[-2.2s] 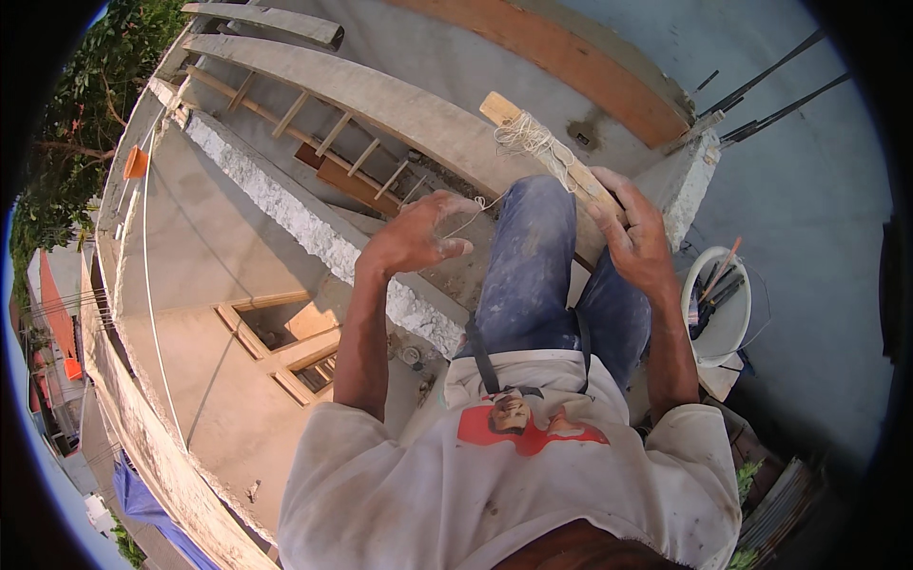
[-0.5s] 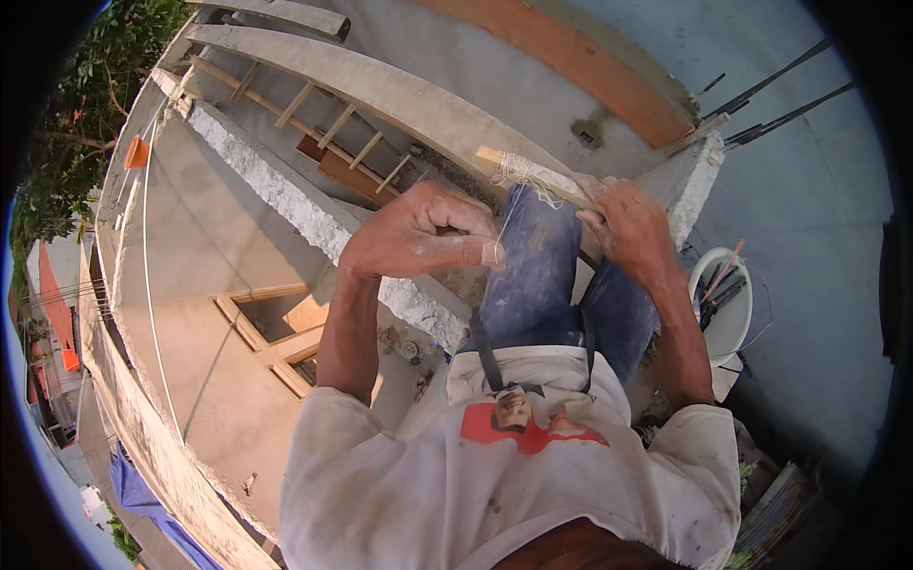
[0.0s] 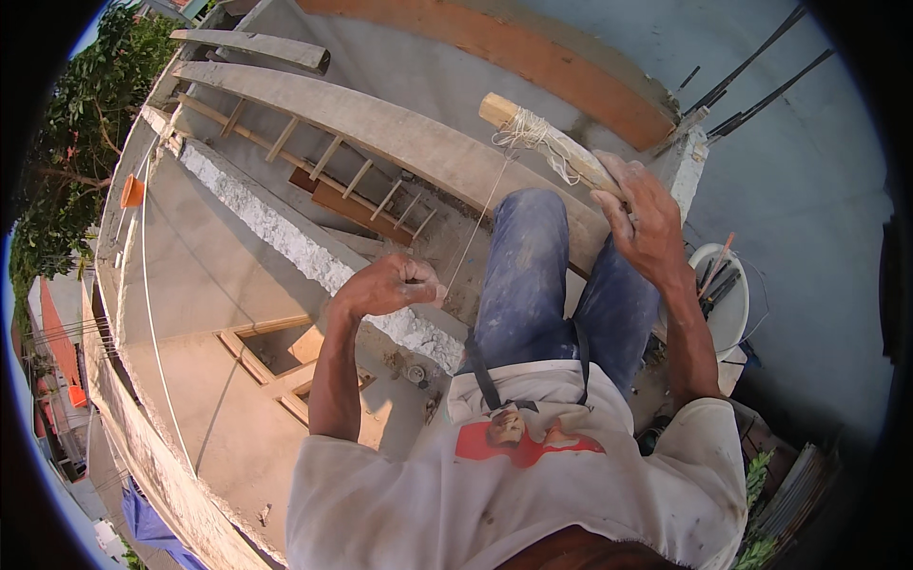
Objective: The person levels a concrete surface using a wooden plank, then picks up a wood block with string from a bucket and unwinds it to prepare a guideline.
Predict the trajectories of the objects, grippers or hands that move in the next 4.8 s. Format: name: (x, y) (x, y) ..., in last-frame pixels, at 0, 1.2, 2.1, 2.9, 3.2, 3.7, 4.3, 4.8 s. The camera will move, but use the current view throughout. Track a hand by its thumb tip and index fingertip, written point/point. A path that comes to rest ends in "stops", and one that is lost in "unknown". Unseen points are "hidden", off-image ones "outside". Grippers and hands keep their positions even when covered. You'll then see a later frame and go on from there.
wood block wound with white string: (551, 145) (532, 159) (538, 195) (508, 192) (504, 209) (516, 219) (544, 222) (532, 210)
left hand: (434, 289)/(432, 289) (496, 164)/(499, 162) (455, 225)/(457, 222) (484, 177)/(500, 151) (489, 182)/(507, 165) (509, 192)/(530, 187) (488, 189)/(488, 189) (495, 191)/(496, 184)
right hand: (602, 197)/(604, 157) (570, 211)/(568, 181) (587, 224)/(580, 189) (551, 233)/(539, 211) (570, 203)/(571, 158) (549, 177)/(550, 166) (567, 185)/(565, 175) (556, 191)/(554, 178)

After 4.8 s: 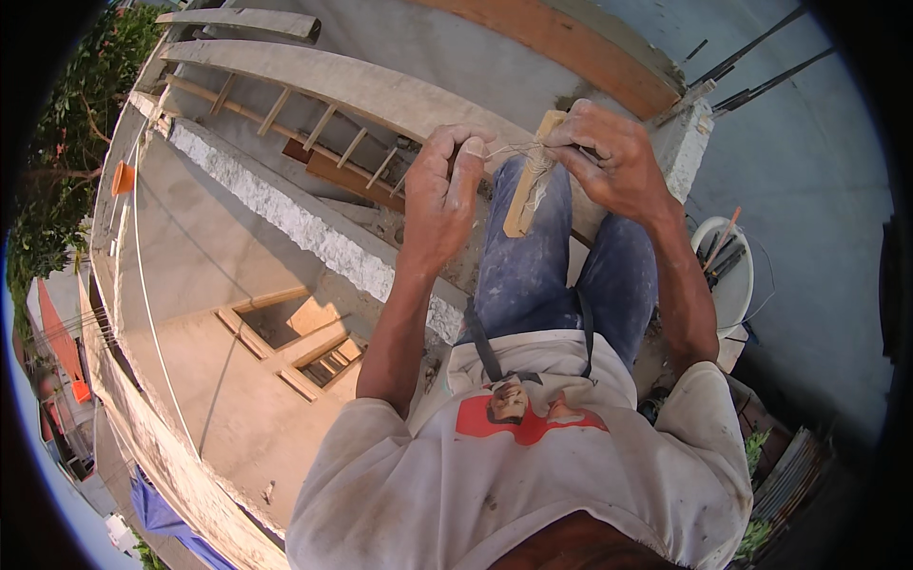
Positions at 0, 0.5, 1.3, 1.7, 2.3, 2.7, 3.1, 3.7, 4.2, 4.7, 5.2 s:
wood block wound with white string: (535, 174) (533, 182) (525, 170) (527, 189) (521, 174) (530, 151) (523, 161) (562, 154) (560, 138) (563, 189) (546, 201)
left hand: (495, 153)/(496, 146) (509, 151)/(508, 142) (524, 155)/(517, 137) (485, 152)/(485, 127) (435, 214)/(425, 213) (479, 272)/(467, 287) (399, 216)/(377, 245) (358, 214)/(363, 243) (452, 298)/(435, 321) (434, 189)/(413, 156) (531, 180)/(544, 168)
right hand: (560, 154)/(558, 140) (558, 165)/(552, 152) (552, 154)/(551, 145) (564, 157)/(563, 146) (570, 146)/(569, 138) (573, 127)/(572, 121) (572, 128)/(573, 122) (618, 117)/(622, 115) (631, 111)/(635, 109) (592, 154)/(593, 146) (573, 176)/(571, 140)

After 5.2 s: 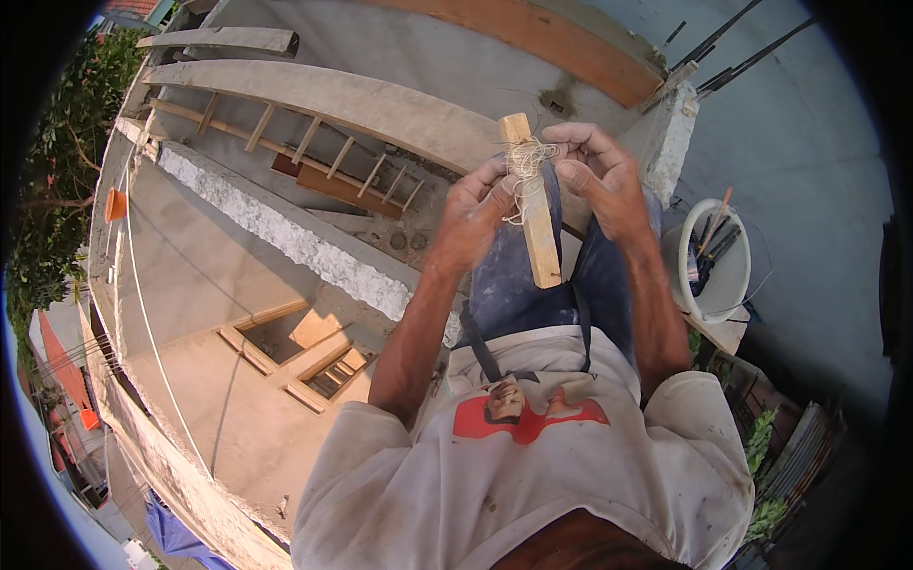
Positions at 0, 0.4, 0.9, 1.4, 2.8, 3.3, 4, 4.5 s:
wood block wound with white string: (531, 198) (537, 171) (546, 189) (545, 162) (552, 135) (539, 207) (565, 123) (566, 118)
left hand: (514, 178)/(527, 164) (493, 173)/(497, 174) (445, 157)/(450, 159) (452, 180)/(457, 179) (455, 206)/(451, 207) (383, 200)/(388, 194) (462, 261)/(471, 218) (539, 161)/(540, 145)
right hand: (555, 170)/(552, 134) (541, 217)/(547, 169) (575, 227)/(566, 180) (567, 203)/(568, 160) (575, 182)/(577, 144) (587, 204)/(567, 192) (604, 160)/(597, 122) (600, 162)/(598, 123)

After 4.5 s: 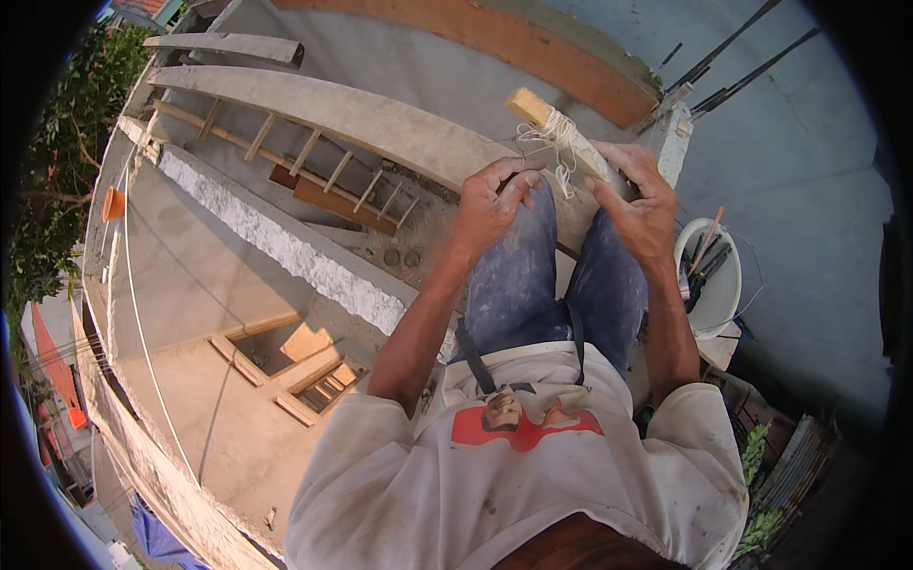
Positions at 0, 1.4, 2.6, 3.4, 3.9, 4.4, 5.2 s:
wood block wound with white string: (565, 140) (545, 175) (576, 155) (579, 165) (571, 170) stops
left hand: (537, 181)/(538, 166) (527, 272)/(525, 269) (485, 197)/(483, 154) (529, 168)/(522, 152) (509, 161)/(510, 160) (502, 166)/(505, 168) (502, 176)/(506, 178)
right hand: (596, 183)/(595, 145) (596, 198)/(576, 173) (596, 200)/(595, 167) (604, 194)/(583, 174) (596, 200)/(575, 178) (596, 202)/(573, 178) (591, 197)/(569, 174)

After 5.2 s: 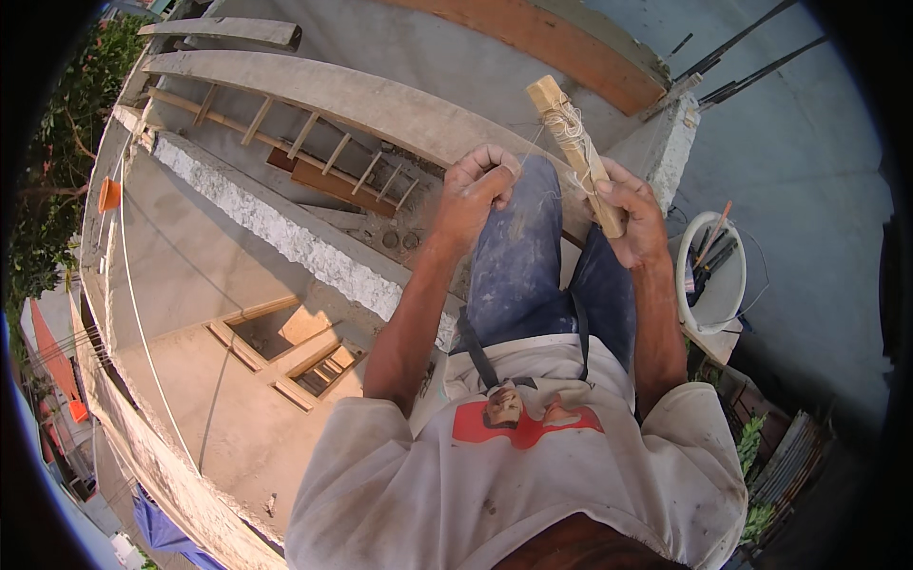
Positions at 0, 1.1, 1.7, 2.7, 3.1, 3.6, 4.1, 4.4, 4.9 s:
wood block wound with white string: (575, 154) (553, 161) (548, 171) (543, 169) (543, 167) (549, 172) (554, 162) (537, 195) (576, 160)
left hand: (508, 162)/(512, 163) (468, 170)/(468, 169) (462, 150)/(467, 154) (506, 165)/(494, 158) (495, 164)/(490, 162) (492, 194)/(489, 189) (472, 199)/(467, 194) (420, 154)/(417, 154) (380, 181)/(377, 187)
right hand: (601, 186)/(578, 161) (585, 203)/(571, 167) (575, 209)/(567, 172) (568, 204)/(566, 170) (564, 203)/(566, 169) (570, 204)/(571, 172) (577, 195)/(578, 165) (578, 211)/(568, 183) (595, 203)/(599, 167)

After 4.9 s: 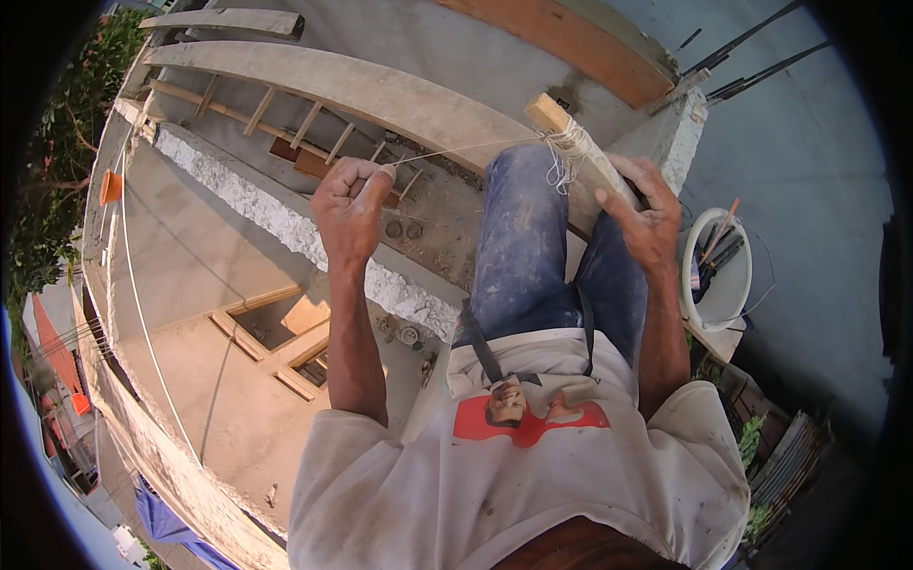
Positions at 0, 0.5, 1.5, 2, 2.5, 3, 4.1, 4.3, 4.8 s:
wood block wound with white string: (582, 152) (579, 144) (580, 181) (536, 157) (508, 170) (499, 186) (477, 196) (471, 195) (472, 179)
left hand: (383, 171)/(379, 178) (414, 227)/(414, 226) (396, 211)/(388, 208) (497, 186)/(498, 162) (502, 165)/(504, 144) (493, 164)/(506, 157) (469, 168)/(486, 155) (466, 170)/(477, 155) (477, 162)/(474, 144)
right hand: (601, 196)/(605, 160) (599, 186)/(602, 151) (616, 226)/(591, 186) (567, 207)/(556, 173) (531, 184)/(532, 153) (552, 147)/(548, 149) (532, 150)/(521, 134) (509, 168)/(504, 157) (537, 151)/(536, 142)

